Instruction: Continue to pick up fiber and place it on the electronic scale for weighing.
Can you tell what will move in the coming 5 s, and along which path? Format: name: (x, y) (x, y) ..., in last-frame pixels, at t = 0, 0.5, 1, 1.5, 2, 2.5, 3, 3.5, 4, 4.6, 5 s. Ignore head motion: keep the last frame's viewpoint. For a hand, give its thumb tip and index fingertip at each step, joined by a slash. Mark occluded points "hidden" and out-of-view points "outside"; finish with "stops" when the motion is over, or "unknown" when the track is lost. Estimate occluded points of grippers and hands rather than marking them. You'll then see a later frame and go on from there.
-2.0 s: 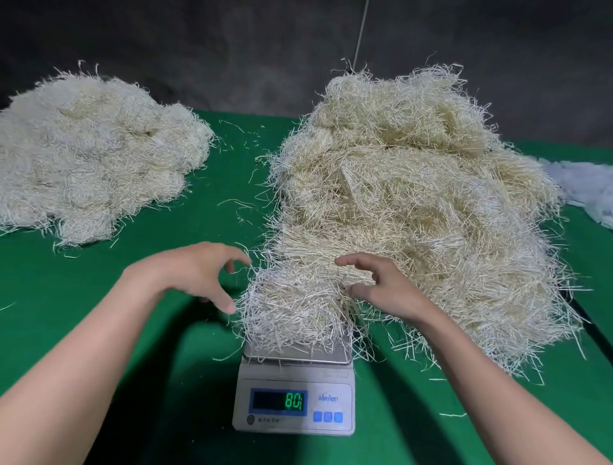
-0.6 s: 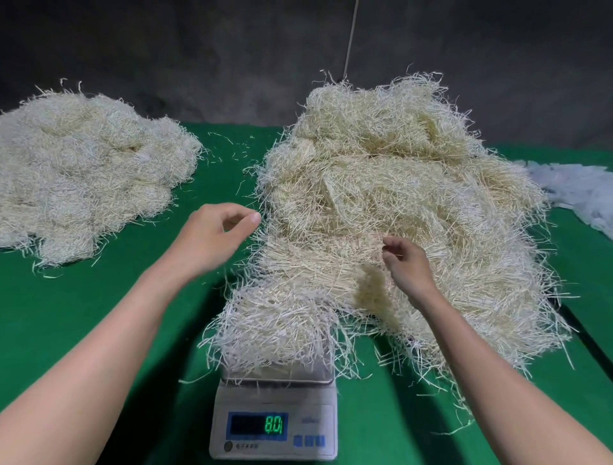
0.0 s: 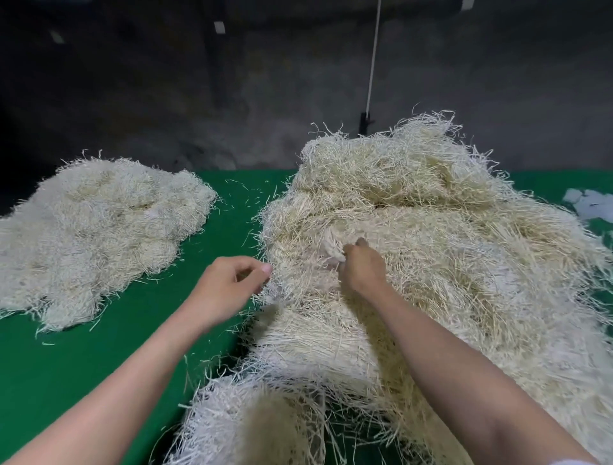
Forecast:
small tuft of pale fiber: (337, 249) (369, 277) (317, 254) (298, 234) (274, 243) (244, 248) (173, 332) (256, 413) hidden hidden hidden
left hand: (270, 264)/(277, 269) (371, 251)/(371, 268) (314, 222)/(313, 225) (299, 175)/(311, 182) (286, 248)/(274, 231) (251, 255)/(229, 254) (160, 258)/(181, 253) (243, 411)/(267, 399) (209, 405)/(222, 378) (200, 405)/(216, 375) (177, 394)/(197, 344)
right hand: (344, 263)/(345, 250) (358, 298)/(363, 278) (349, 298)/(339, 278) (307, 254)/(302, 200) (397, 278)/(390, 274) (338, 234)/(337, 172) (175, 283)/(160, 274) (291, 410)/(274, 394) (262, 451)/(252, 406) (265, 419)/(258, 380) (249, 418)/(250, 363)

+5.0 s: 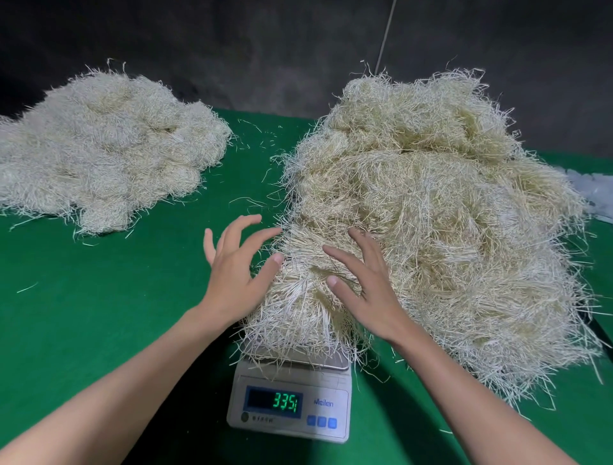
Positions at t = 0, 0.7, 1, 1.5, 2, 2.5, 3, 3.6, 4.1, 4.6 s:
bundle of pale fiber: (297, 314) (297, 314) (297, 314) (284, 312) (318, 219) (313, 226) (334, 250) (333, 231) (331, 210) (342, 188)
left hand: (279, 250)/(280, 225) (279, 248)/(279, 224) (280, 248)/(277, 226) (279, 268)/(257, 258) (307, 181)/(309, 202) (303, 195)/(317, 209) (343, 217)/(350, 227) (333, 201)/(343, 210) (324, 179)/(344, 184) (305, 192)/(326, 206)
right hand: (330, 274)/(324, 242) (326, 273)/(322, 242) (314, 282)/(313, 239) (303, 313)/(290, 287) (303, 206)/(338, 180) (309, 207)/(309, 218) (348, 200)/(351, 202) (351, 204)/(341, 210) (345, 151)/(358, 136) (366, 147)/(373, 161)

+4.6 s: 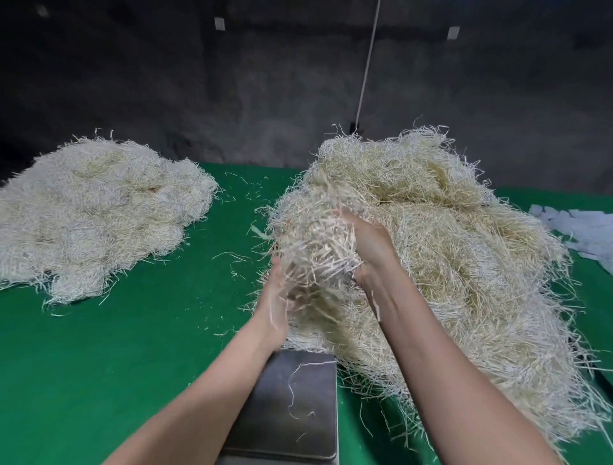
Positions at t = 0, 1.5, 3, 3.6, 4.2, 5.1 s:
bundle of pale fiber: (318, 247) (300, 310) (319, 322) (321, 299) (317, 314) (324, 300)
left hand: (278, 256)/(302, 267) (278, 228)/(286, 250) (325, 255)/(322, 269) (303, 244)/(320, 276) (312, 277)/(318, 293) (308, 260)/(305, 278)
right hand: (334, 212)/(345, 221) (296, 262)/(286, 258) (329, 253)/(311, 249) (341, 251)/(323, 267) (328, 265)/(320, 265) (340, 262)/(325, 258)

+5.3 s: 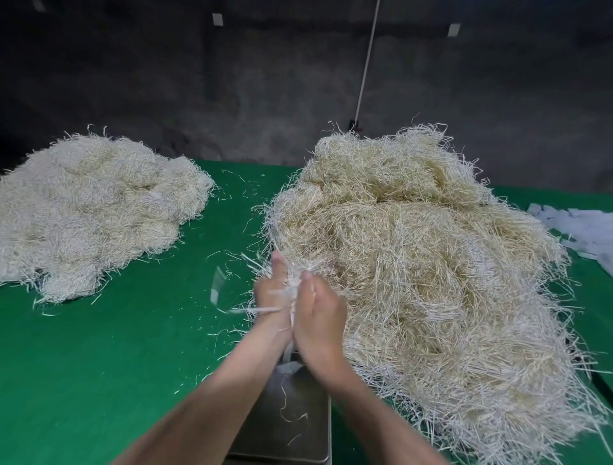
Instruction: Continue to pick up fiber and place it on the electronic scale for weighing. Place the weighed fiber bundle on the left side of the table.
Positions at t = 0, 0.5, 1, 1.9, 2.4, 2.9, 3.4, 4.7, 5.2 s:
bundle of pale fiber: (290, 292) (309, 314) (321, 303) (314, 322) (313, 296) (319, 325) (289, 326) hidden (124, 251)
left hand: (287, 266)/(302, 279) (286, 266)/(275, 280) (338, 290)/(294, 256) (292, 273)/(279, 275) (302, 254)/(307, 271) (313, 277)/(318, 295) (254, 299)/(257, 289) unknown
right hand: (307, 277)/(295, 290) (328, 274)/(328, 259) (357, 256)/(346, 262) (332, 284)/(336, 265) (329, 265)/(320, 270) (336, 290)/(329, 310) (310, 292)/(333, 300) unknown

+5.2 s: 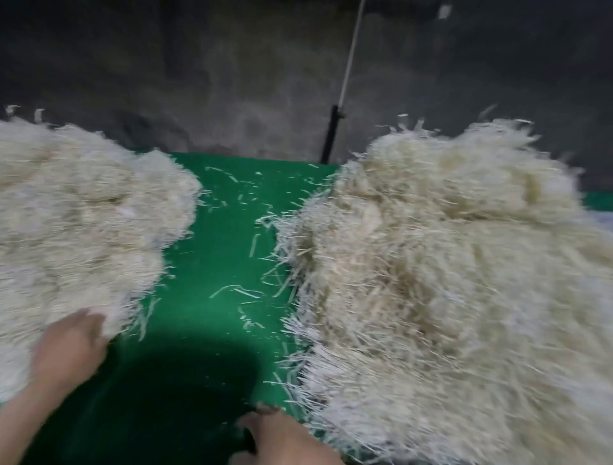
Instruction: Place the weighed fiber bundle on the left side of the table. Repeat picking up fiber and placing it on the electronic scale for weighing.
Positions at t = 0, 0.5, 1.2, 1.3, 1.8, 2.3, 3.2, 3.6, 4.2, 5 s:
loose handful of pale fiber: hidden (488, 309) outside outside outside (563, 345) (528, 326) (559, 318) outside (565, 299)

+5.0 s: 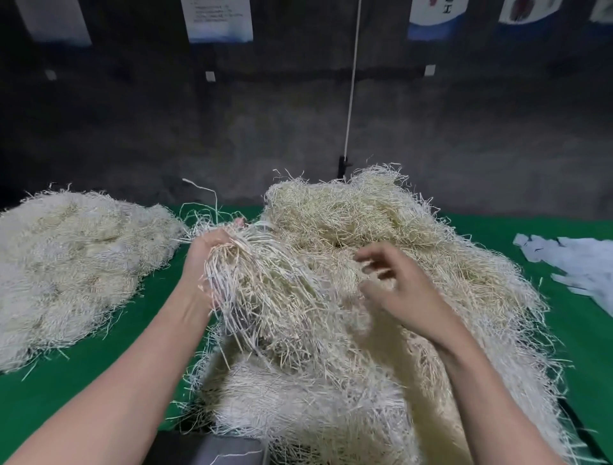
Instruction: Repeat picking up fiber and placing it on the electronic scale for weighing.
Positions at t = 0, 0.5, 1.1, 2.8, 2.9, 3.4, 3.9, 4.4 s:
loose handful of pale fiber: (257, 278) (296, 283) (272, 288) (251, 254) (245, 255) (298, 316) (263, 270) (213, 243)
left hand: (237, 238)/(242, 231) (319, 320)/(302, 310) (249, 255)/(264, 251) (245, 229)/(248, 235) (244, 236)/(243, 226) (302, 349)/(295, 309) (236, 267)/(252, 253) (216, 230)/(208, 227)
right hand: (348, 291)/(346, 251) (298, 293)/(308, 259) (320, 353)/(327, 309) (241, 341)/(235, 342) (243, 334)/(241, 340) (296, 319)/(294, 320) (341, 323)/(342, 333) (366, 318)/(360, 322)

